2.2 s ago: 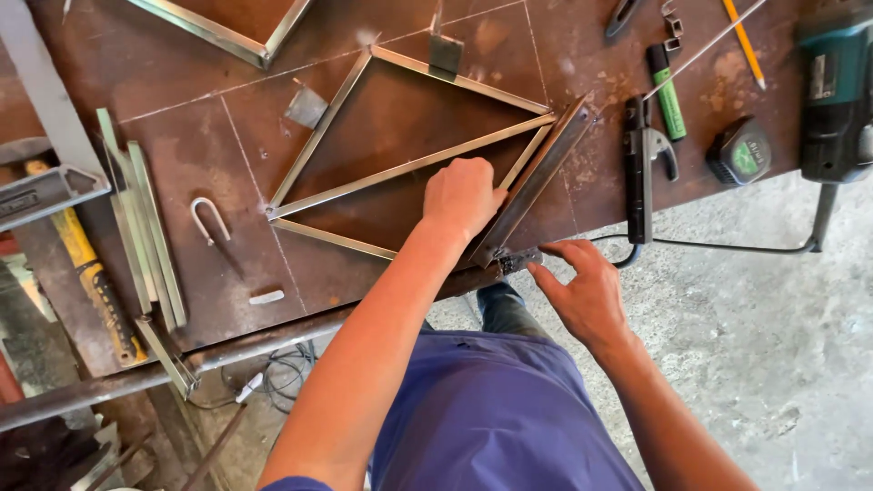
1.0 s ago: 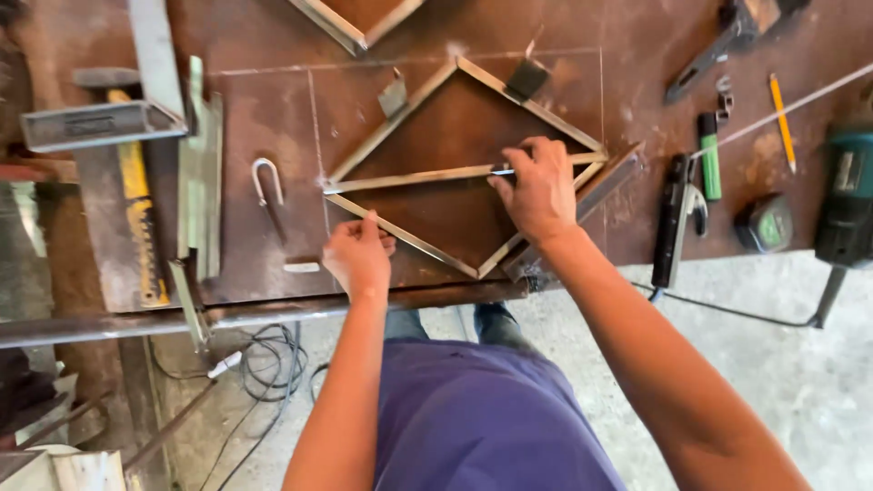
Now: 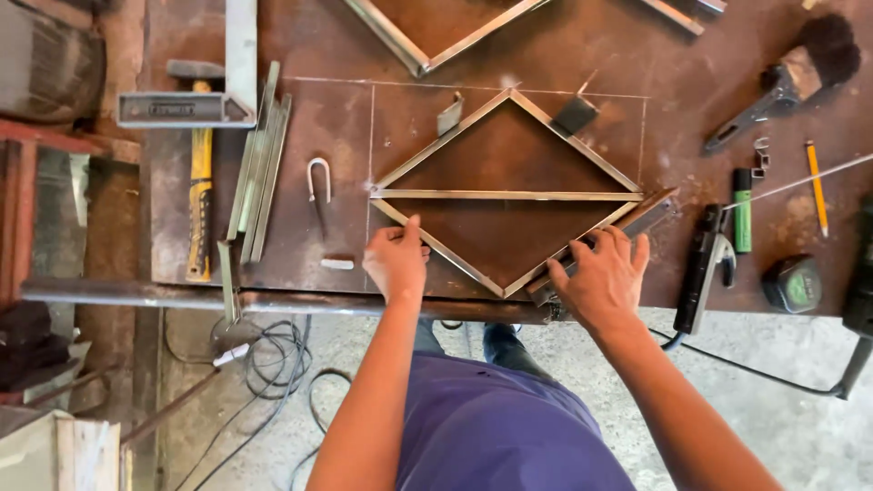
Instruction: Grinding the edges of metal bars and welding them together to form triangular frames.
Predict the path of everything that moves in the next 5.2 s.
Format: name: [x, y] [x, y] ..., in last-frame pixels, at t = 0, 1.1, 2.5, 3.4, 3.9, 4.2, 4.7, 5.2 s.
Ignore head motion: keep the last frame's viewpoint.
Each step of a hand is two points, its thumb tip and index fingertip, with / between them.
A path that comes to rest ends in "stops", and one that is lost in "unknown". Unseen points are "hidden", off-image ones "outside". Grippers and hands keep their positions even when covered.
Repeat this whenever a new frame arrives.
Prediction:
short square metal bar: [436, 247] [458, 293] [435, 250] [443, 252] [450, 265] [468, 287] [454, 269] [438, 249]
left hand: [417, 220]/[409, 235] [449, 248]/[456, 257] [429, 241]/[429, 259] [436, 236]/[431, 252] [428, 249]/[431, 269] [446, 251]/[445, 271] [446, 251]/[438, 266] [415, 229]/[411, 244]
right hand: [552, 263]/[572, 247] [463, 286]/[457, 263] [597, 283]/[602, 274] [528, 280]/[533, 258] [490, 287]/[482, 257] [462, 299]/[452, 274] [456, 276]/[469, 269] [449, 264]/[449, 251]

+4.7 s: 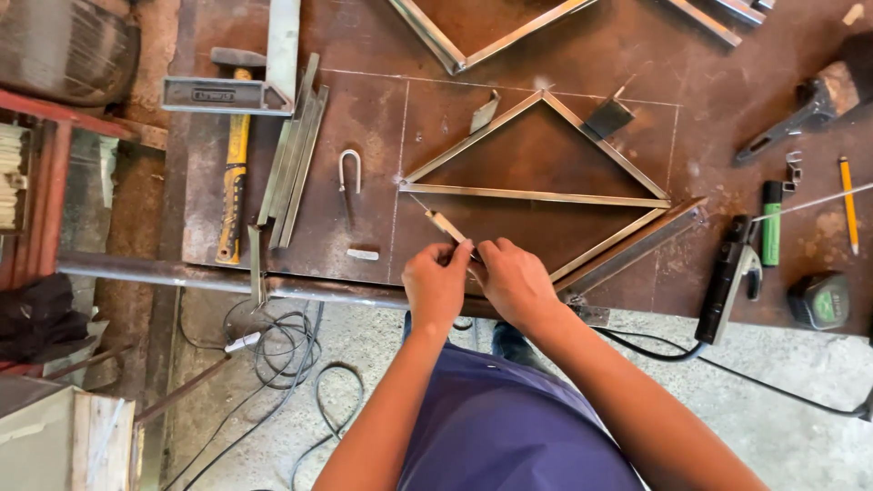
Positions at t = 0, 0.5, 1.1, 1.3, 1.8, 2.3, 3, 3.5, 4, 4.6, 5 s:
short square metal bar: [473, 261] [457, 240] [456, 244] [457, 245] [457, 248] [457, 245] [458, 245] [459, 245] [458, 248] stops
left hand: [469, 242]/[458, 257] [436, 219]/[430, 234] [433, 218]/[426, 227] [432, 217]/[428, 228] [479, 293]/[479, 247] [492, 284]/[476, 242] [496, 284]/[475, 242] [498, 283]/[477, 241] [499, 289]/[479, 245] [499, 287]/[478, 244] [493, 287]/[471, 246]
right hand: [475, 268]/[488, 261] [467, 257]/[468, 243] [469, 264]/[476, 256] [474, 263]/[485, 252] [561, 281]/[568, 261] [566, 273]/[569, 258] [556, 278]/[566, 256] [545, 298]/[546, 278] [541, 296]/[544, 280] stops

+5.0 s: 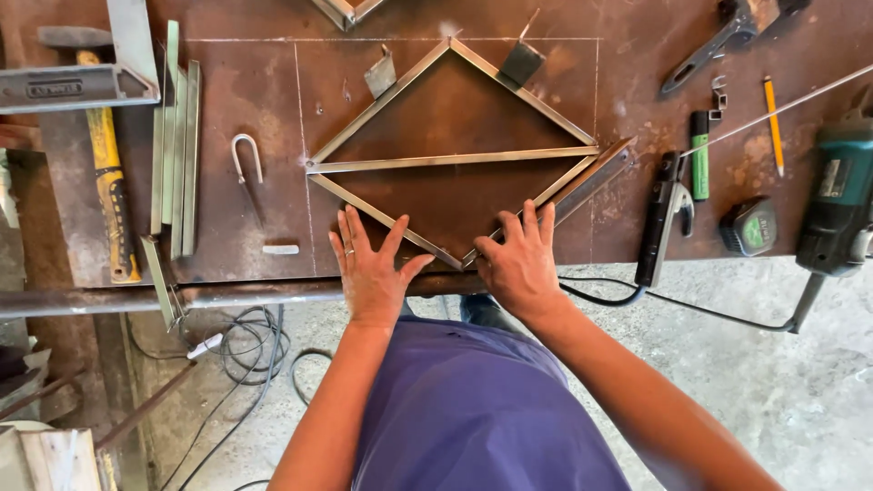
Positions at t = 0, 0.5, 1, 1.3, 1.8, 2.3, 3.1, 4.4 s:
left hand: [434, 256]/[405, 215] [432, 254]/[404, 212] [437, 263]/[407, 212] [439, 262]/[395, 209] [377, 199]/[342, 194] [370, 199]/[338, 193] [354, 193]/[325, 188] [372, 134]/[359, 121]
right hand: [482, 261]/[480, 243] [481, 259]/[480, 247] [485, 267]/[482, 232] [488, 265]/[488, 225] [468, 178]/[479, 142] [454, 175]/[466, 159] [542, 201]/[567, 209] [550, 131]/[561, 120]

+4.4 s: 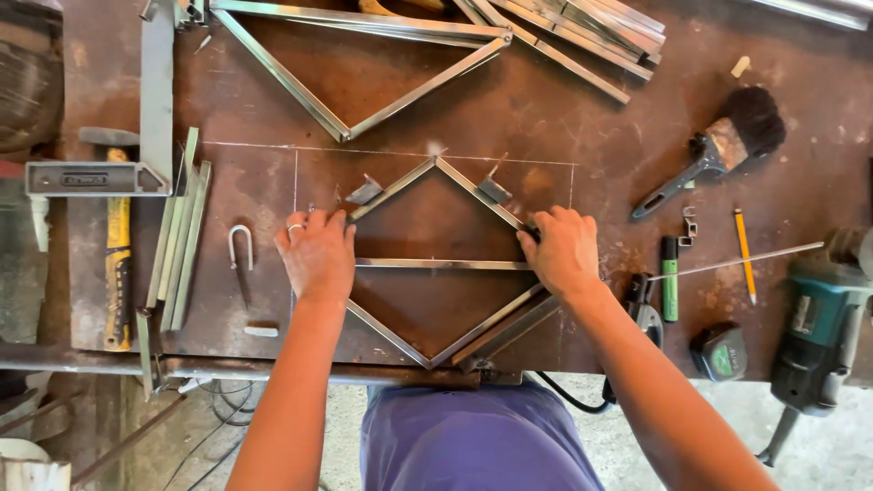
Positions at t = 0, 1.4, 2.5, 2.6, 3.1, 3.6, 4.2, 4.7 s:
rusty angle iron: [524, 321] [524, 321] [524, 321] [524, 321] [514, 321] [517, 309] [511, 307] [533, 327]
left hand: [354, 232]/[344, 219] [354, 216]/[343, 206] [434, 393]/[379, 335] [433, 392]/[378, 339] [464, 382]/[428, 370] [469, 336]/[467, 335] [464, 330]/[463, 335] [483, 360]/[484, 364]
right hand: [521, 238]/[532, 227] [510, 223]/[529, 220] [464, 371]/[477, 323] [470, 365]/[493, 337] [499, 306]/[501, 331] [498, 307]/[497, 328] [499, 301]/[501, 321] [507, 329]/[512, 362]

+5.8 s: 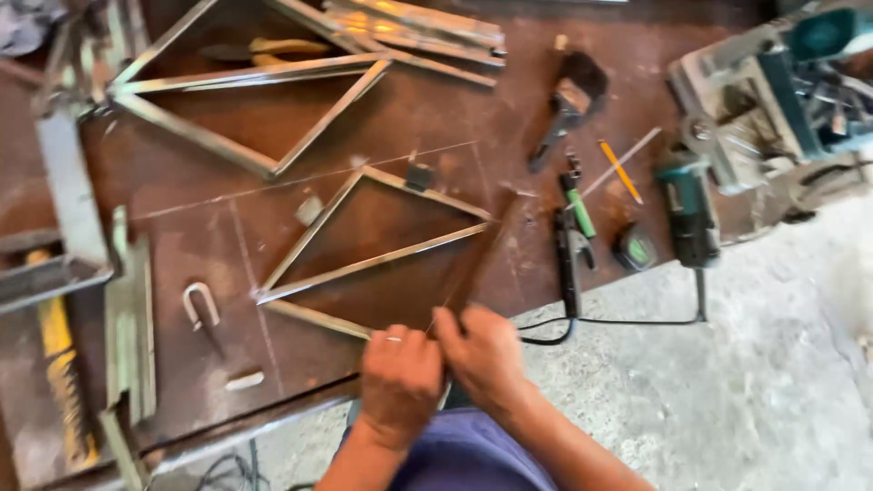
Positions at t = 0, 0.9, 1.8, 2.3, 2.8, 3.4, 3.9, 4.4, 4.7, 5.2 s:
short square metal bar: [334, 323] [334, 323] [334, 323] [334, 323] [334, 323] [311, 345] [312, 344] [313, 344] [314, 345] [324, 338]
rusty angle iron: [479, 271] [609, 143] [608, 170] stops
left hand: [437, 350]/[431, 364] [362, 393]/[338, 390] [432, 304]/[382, 272] [458, 290]/[429, 254] [392, 297]/[361, 280] [323, 339]/[278, 343] [321, 336]/[278, 341] [320, 334]/[283, 342] [320, 336]/[284, 342] [320, 328]/[280, 335]
right hand: [444, 322]/[470, 350] [627, 145]/[642, 162] [450, 271]/[458, 287] [458, 269]/[464, 289] [455, 269]/[468, 290] [447, 271]/[456, 286] [435, 292]/[446, 288] [403, 356]/[397, 352] [404, 358]/[398, 354] [396, 369]/[392, 354]

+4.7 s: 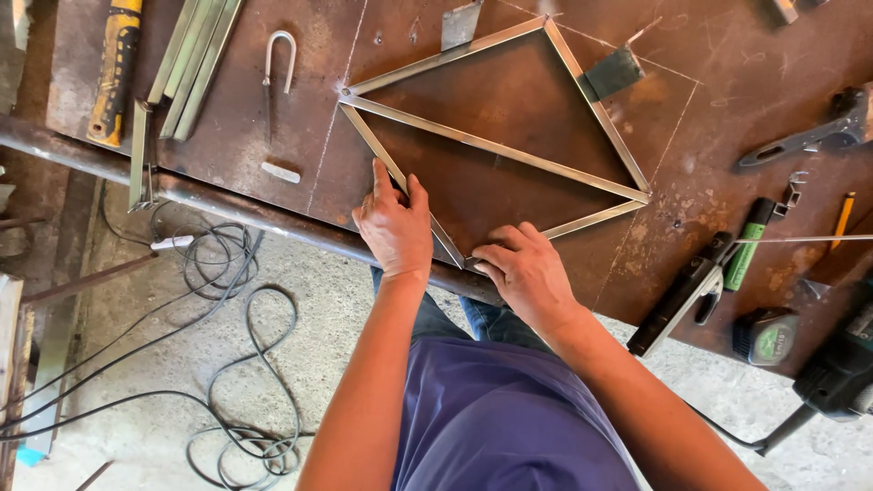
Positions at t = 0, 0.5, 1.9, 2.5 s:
left hand: [413, 180]/[377, 161] [419, 173]/[378, 151] [381, 154]/[363, 146] [374, 149]/[369, 155]
right hand: [476, 263]/[474, 256] [463, 268]/[470, 253] [579, 327]/[588, 326] [582, 311]/[589, 319]

